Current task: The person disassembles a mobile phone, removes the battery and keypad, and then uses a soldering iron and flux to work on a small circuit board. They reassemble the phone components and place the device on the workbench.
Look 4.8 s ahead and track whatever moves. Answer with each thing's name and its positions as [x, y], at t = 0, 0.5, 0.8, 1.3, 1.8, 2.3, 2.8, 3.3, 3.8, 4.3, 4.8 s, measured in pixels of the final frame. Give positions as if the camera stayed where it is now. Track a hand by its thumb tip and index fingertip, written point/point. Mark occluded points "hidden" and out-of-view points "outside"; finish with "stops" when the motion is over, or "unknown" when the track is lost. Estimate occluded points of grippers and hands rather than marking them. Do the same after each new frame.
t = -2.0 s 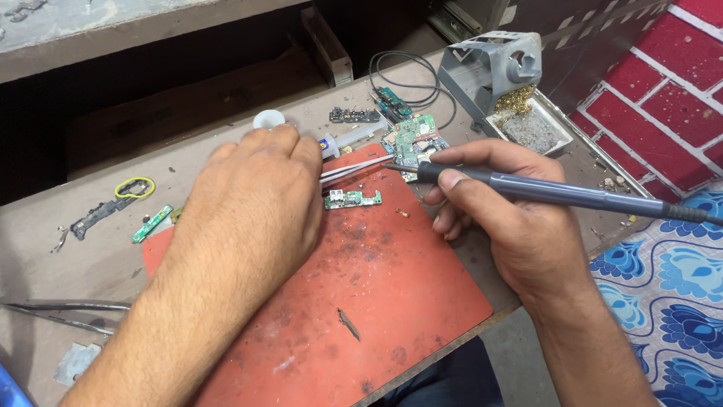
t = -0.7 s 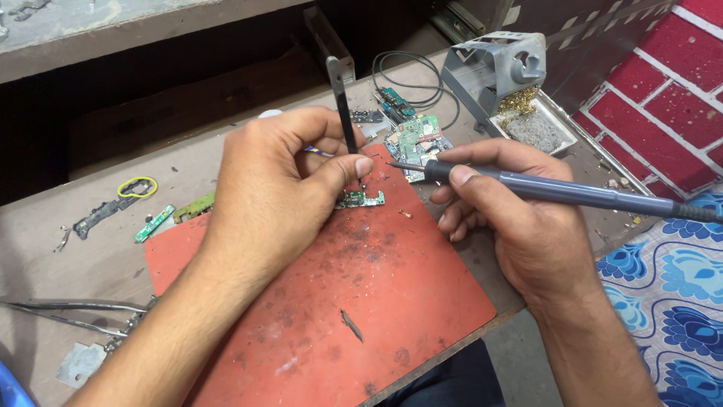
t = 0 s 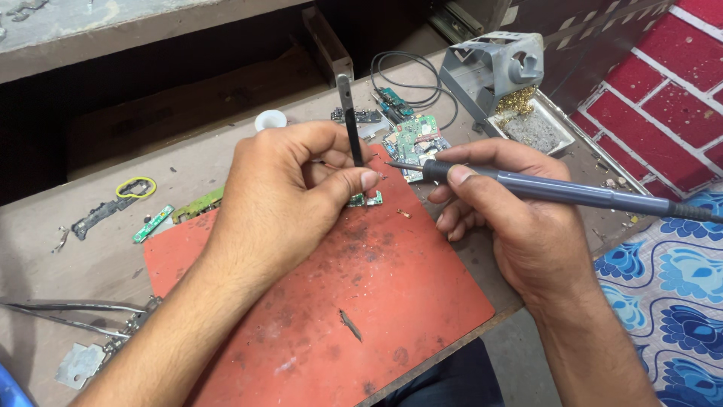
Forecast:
black and silver tweezers: [352, 135] [348, 132] [336, 121] [323, 118] [331, 126] [328, 125] stops
blue-handled soldering iron: [538, 189] [540, 189] [539, 189] [536, 190] [516, 207] [513, 204] stops
left hand: [369, 174]/[363, 165] [364, 170]/[359, 163] [355, 160]/[351, 151] [345, 153]/[343, 142] [348, 159]/[346, 154] stops
right hand: [461, 173]/[444, 162] [461, 175]/[444, 162] [461, 175]/[444, 162] [457, 179]/[442, 164] [431, 209]/[420, 185] [430, 210]/[417, 188] [430, 210]/[418, 190] [432, 206]/[421, 190] stops

